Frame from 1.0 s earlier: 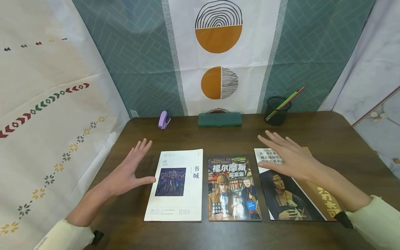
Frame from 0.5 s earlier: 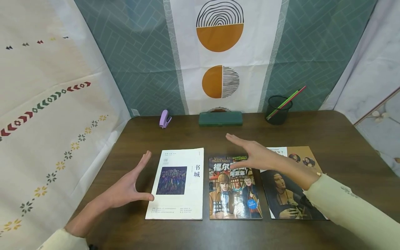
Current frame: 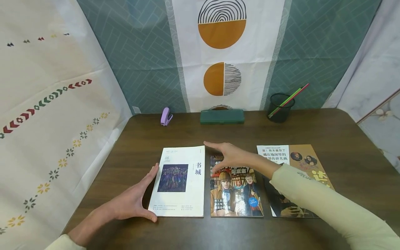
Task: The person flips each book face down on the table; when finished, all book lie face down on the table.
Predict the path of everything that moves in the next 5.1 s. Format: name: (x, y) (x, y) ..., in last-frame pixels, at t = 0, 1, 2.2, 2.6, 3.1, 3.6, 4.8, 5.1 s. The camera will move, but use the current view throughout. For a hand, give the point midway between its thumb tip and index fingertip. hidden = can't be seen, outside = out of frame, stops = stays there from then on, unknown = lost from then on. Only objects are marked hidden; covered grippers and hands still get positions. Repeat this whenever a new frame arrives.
white book with pale green back cover: (179, 180) (178, 180) (174, 163) (173, 157) (171, 148) (172, 136) (184, 156) (184, 160)
left hand: (156, 192) (160, 196) (147, 171) (140, 164) (133, 154) (130, 148) (151, 175) (153, 182)
right hand: (206, 156) (198, 157) (198, 151) (199, 148) (203, 142) (210, 130) (209, 125) (206, 128)

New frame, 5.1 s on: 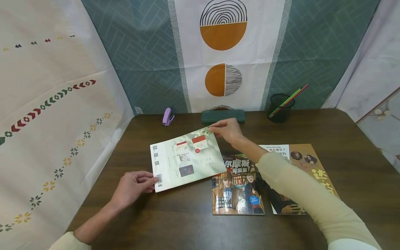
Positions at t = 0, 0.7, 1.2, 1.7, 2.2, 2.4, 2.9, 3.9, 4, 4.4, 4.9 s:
white book with pale green back cover: (187, 159) (188, 162) (189, 165) (188, 164) (188, 164) (188, 164) (188, 164) (186, 168) stops
left hand: (156, 180) (156, 185) (156, 186) (152, 159) (159, 157) (160, 158) (161, 161) (158, 171) (158, 170) (155, 166) (154, 170)
right hand: (208, 128) (206, 133) (207, 137) (204, 142) (209, 158) (211, 162) (214, 162) stops

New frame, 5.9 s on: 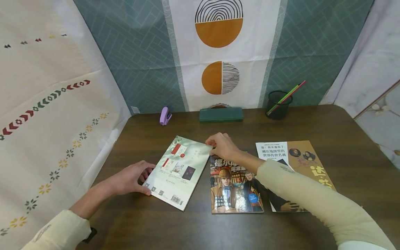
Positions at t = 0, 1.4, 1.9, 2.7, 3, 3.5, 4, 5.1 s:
left hand: (152, 181) (157, 199) (156, 202) (155, 189) (165, 159) (204, 163) (219, 192) (221, 200)
right hand: (206, 148) (199, 147) (198, 148) (206, 143) (223, 143) (240, 150) (246, 156) (246, 159)

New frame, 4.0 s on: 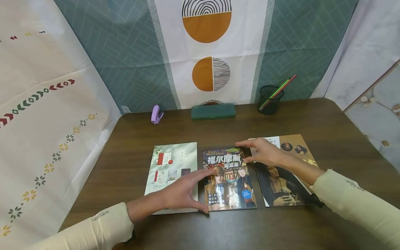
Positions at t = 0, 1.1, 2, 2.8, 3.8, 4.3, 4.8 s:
Sherlock Holmes book with black back cover: (228, 178) (228, 177) (230, 160) (220, 147) (219, 141) (219, 146) (220, 154)
left hand: (211, 191) (213, 199) (206, 165) (193, 151) (184, 150) (188, 166) (194, 181)
right hand: (238, 152) (238, 156) (242, 152) (243, 152) (251, 131) (248, 126) (241, 125)

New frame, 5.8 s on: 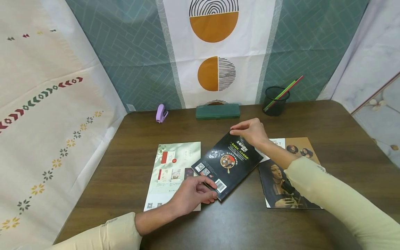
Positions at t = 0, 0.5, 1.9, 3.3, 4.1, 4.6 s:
Sherlock Holmes book with black back cover: (227, 164) (228, 164) (228, 166) (228, 170) (230, 175) (231, 176)
left hand: (215, 193) (216, 193) (199, 165) (206, 184) (209, 194) (209, 197)
right hand: (230, 130) (230, 131) (248, 156) (246, 152) (244, 154) (243, 154)

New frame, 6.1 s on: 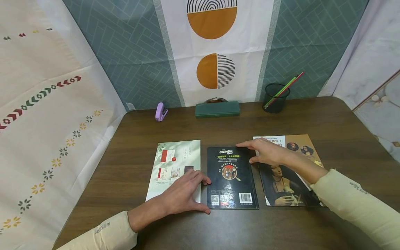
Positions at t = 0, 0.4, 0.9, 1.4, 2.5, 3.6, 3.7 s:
left hand: (209, 199) (209, 199) (209, 197) (217, 162) (272, 189) (275, 195) (275, 195)
right hand: (241, 153) (241, 154) (243, 149) (271, 133) (300, 138) (300, 141) (301, 141)

